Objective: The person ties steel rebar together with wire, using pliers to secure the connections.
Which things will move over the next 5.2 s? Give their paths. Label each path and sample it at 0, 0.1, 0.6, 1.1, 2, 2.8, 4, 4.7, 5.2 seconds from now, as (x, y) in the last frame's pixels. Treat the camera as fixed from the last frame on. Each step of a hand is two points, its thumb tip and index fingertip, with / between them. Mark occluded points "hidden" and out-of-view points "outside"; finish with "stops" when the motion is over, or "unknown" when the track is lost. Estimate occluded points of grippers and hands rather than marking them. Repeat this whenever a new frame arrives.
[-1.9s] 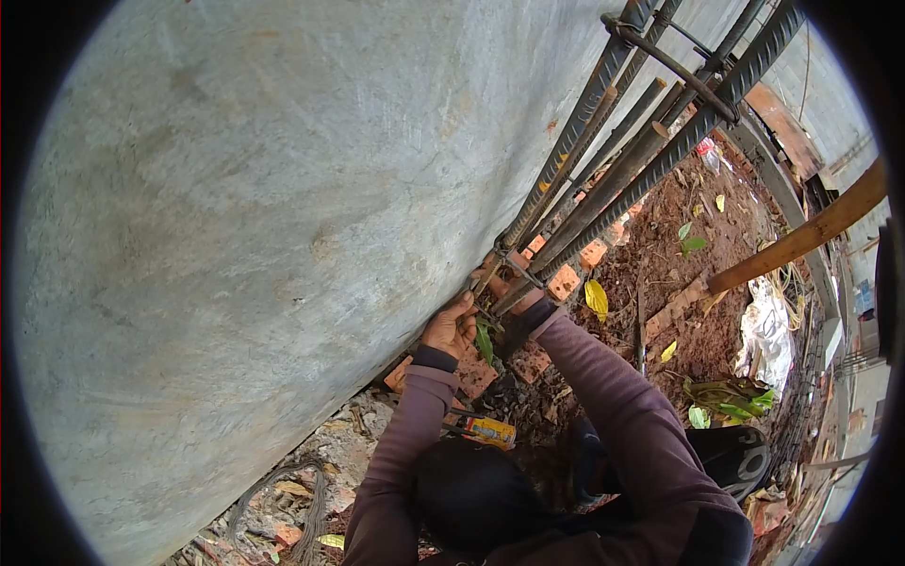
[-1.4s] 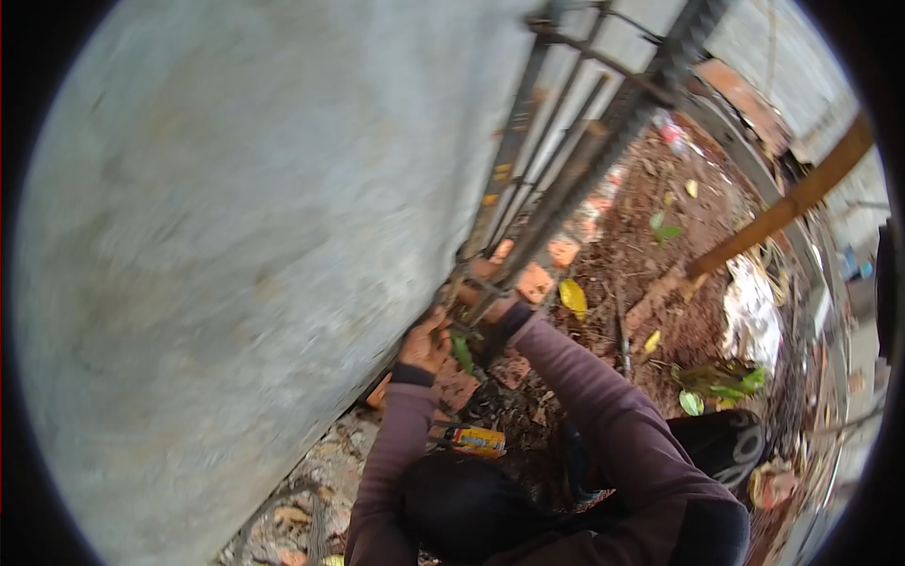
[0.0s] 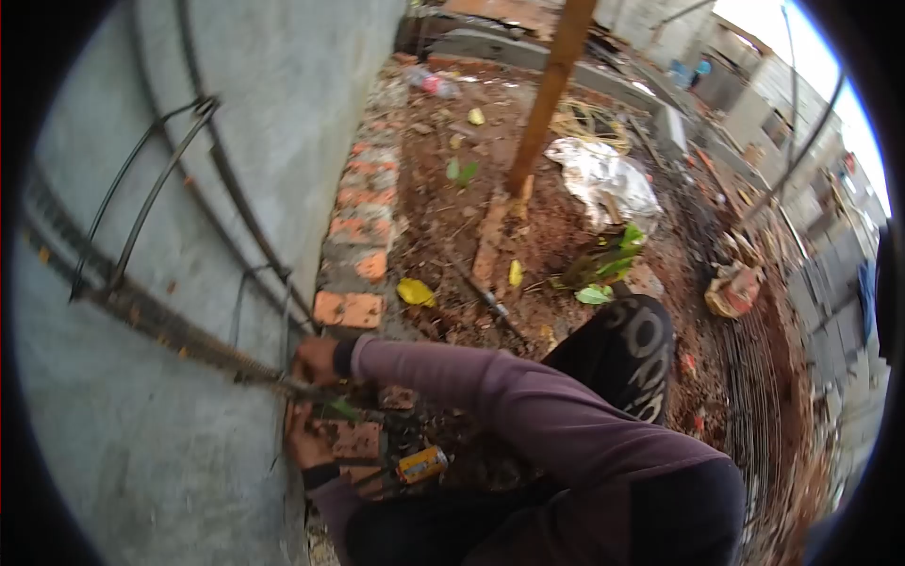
right hand: (313, 380)/(305, 378) (311, 378)/(308, 377) (308, 378)/(298, 375) (303, 380)/(292, 375) (298, 382)/(291, 377) (303, 382)/(297, 379) (316, 371)/(311, 368) (332, 359)/(325, 356) (310, 365)/(301, 368)

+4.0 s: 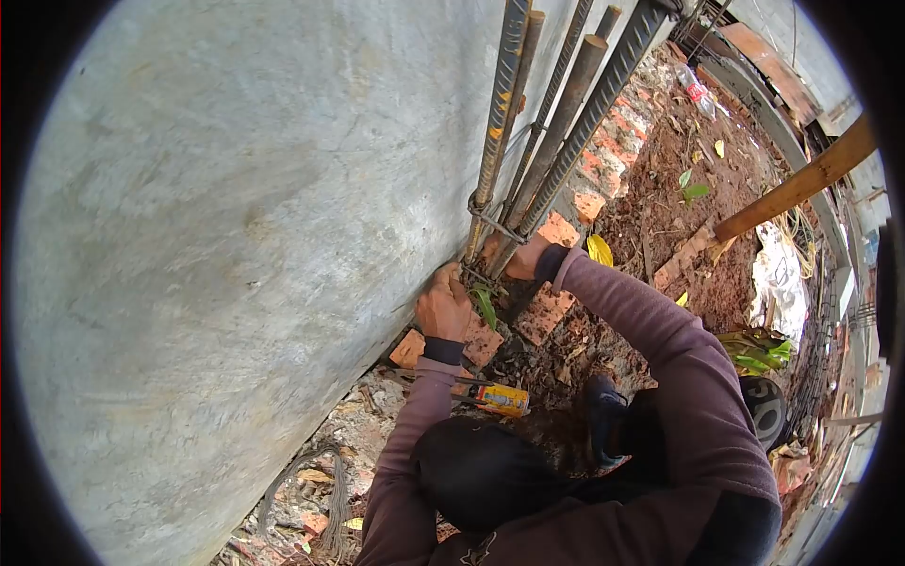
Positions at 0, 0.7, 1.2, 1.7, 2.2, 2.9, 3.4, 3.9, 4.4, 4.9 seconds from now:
long-handled steel pliers: (455, 388) (455, 388) (455, 388) (455, 388) (455, 388) (455, 388) (455, 388) (455, 388) (455, 388) (434, 391)
right hand: (498, 256)/(493, 249) (510, 255)/(504, 249) (498, 246)/(486, 243) (483, 263)/(465, 245) (473, 260)/(473, 245) (465, 301)/(479, 312) (461, 294)/(467, 292) (475, 306)/(483, 298) (479, 366)/(474, 347) (453, 414)/(453, 408)

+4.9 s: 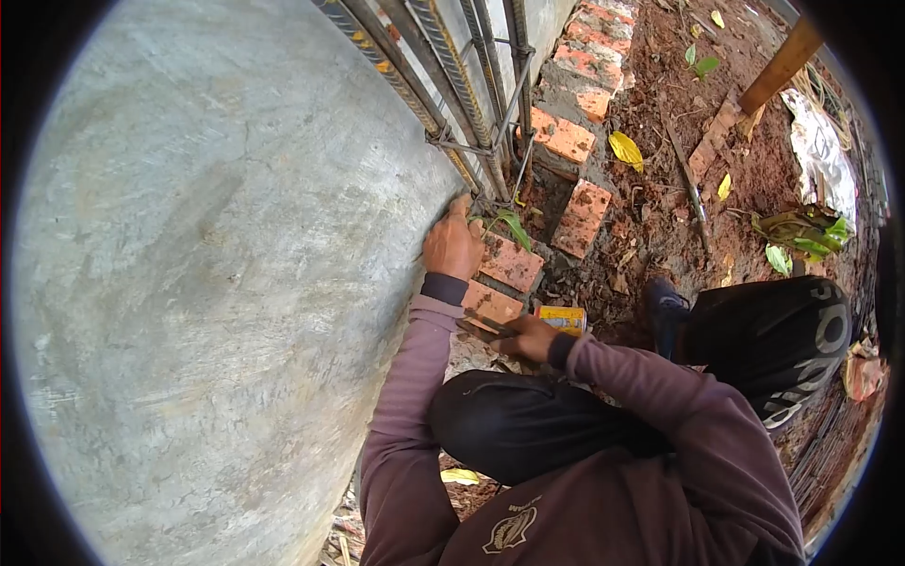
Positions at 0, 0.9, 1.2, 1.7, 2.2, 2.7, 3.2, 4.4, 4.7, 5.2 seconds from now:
long-handled steel pliers: (484, 328) (486, 264) (487, 263) (504, 278) (556, 231) (494, 274) (491, 279) (526, 265) (503, 271) (508, 279)
left hand: (473, 224)/(463, 197) (462, 228)/(464, 202) (461, 229)/(464, 205) (494, 222)/(503, 230) (513, 198)/(531, 206) (505, 239)/(491, 259) (493, 229)/(507, 237) (515, 220)/(526, 219) (509, 232)/(510, 233) (495, 224)/(511, 229)
right hand: (501, 347)/(503, 341) (472, 301)/(472, 264) (470, 303)/(470, 267) (487, 301)/(489, 296) (563, 264)/(559, 266) (484, 300)/(486, 291) (487, 283)/(475, 286) (521, 296)/(525, 297) (490, 300)/(503, 288) (501, 307)/(508, 309)

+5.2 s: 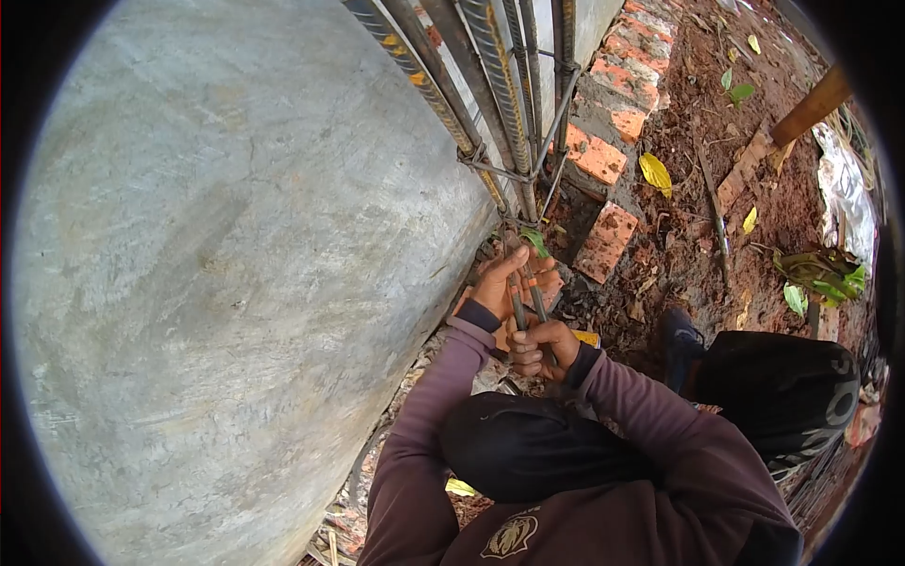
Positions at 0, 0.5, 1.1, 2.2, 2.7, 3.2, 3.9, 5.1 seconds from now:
long-handled steel pliers: (527, 306) (512, 301) (509, 295) (499, 295) (492, 282) (505, 292) (516, 321) (472, 337)
left hand: (520, 246)/(535, 253) (530, 246)/(529, 253) (534, 265)/(539, 256) (520, 276)/(515, 273) (514, 267)/(513, 272) (530, 268)/(528, 280) (476, 374)/(474, 358) (407, 450)/(401, 450)
right hand: (518, 335)/(525, 337) (505, 326)/(496, 332) (493, 324)/(491, 334) (469, 331)/(468, 333) (480, 329)/(476, 338) (501, 326)/(487, 333) (513, 356)/(495, 335) (392, 439)/(399, 436)

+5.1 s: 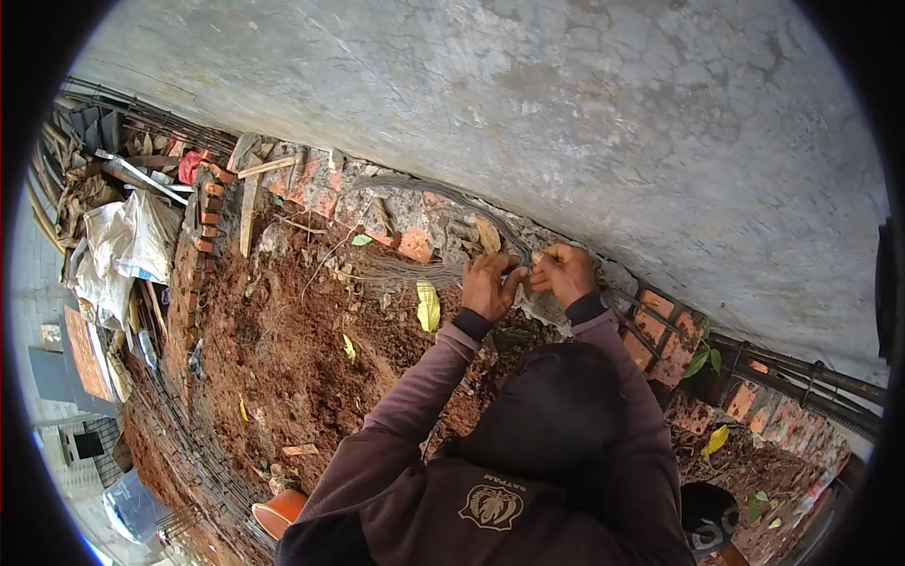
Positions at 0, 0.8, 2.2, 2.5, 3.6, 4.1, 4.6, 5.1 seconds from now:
long thin tie wire strands: (526, 265) (522, 267) (675, 346) (723, 480) outside (726, 551) (711, 534) (717, 516)
left hand: (522, 272)/(512, 262) (520, 267)/(507, 260) (539, 255)/(518, 261) (537, 255)/(517, 253) (739, 523)/(740, 516) (721, 551)/(719, 544) (720, 527)/(718, 515) (740, 498)/(739, 484)
right hand: (538, 254)/(536, 259) (545, 260)/(534, 262) (723, 383)/(723, 404) outside outside outside/(730, 557) (710, 545)/(710, 539) (717, 527)/(716, 522)

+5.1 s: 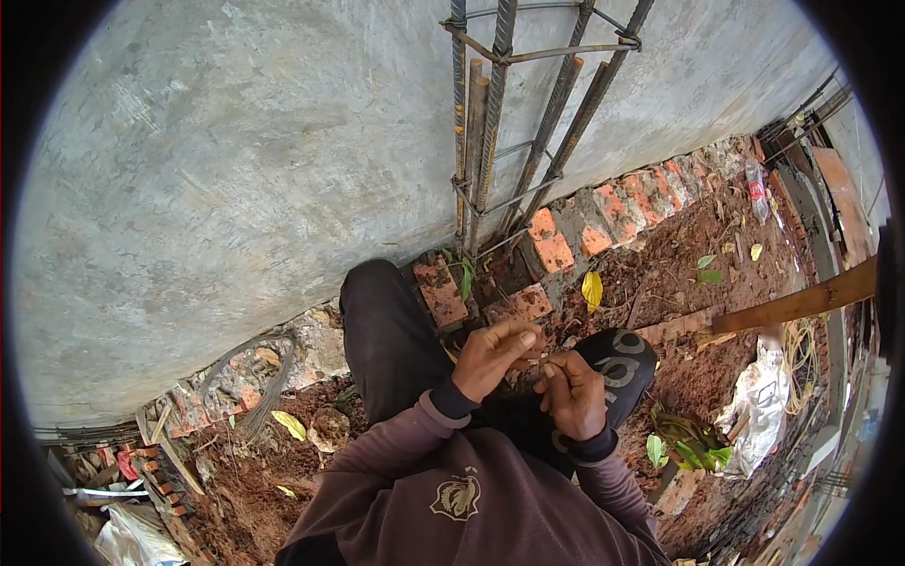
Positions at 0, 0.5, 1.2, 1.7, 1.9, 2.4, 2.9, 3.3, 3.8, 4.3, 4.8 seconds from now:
long thin tie wire strands: (537, 362) (552, 352) (592, 362) (597, 347) (565, 348) (434, 349) (411, 348) (420, 368) (419, 354) (396, 370) (374, 356)
left hand: (529, 329)/(531, 319) (543, 312)/(556, 310) (587, 337)/(607, 339) (596, 334)/(610, 336) (557, 314)/(577, 308) (302, 266)/(325, 248) (254, 259)/(263, 238) (242, 266)/(247, 247) (250, 270)/(248, 253) (231, 290)/(230, 276) (193, 343)/(189, 308)
right hand: (552, 368)/(546, 366) (562, 369)/(558, 361) (609, 326)/(605, 314) (608, 338)/(600, 299) (568, 365)/(572, 323) (549, 417)/(534, 406) (506, 449)/(505, 431) (524, 459)/(526, 447) (501, 426)/(523, 417) (509, 425)/(502, 430) (455, 418)/(458, 355)

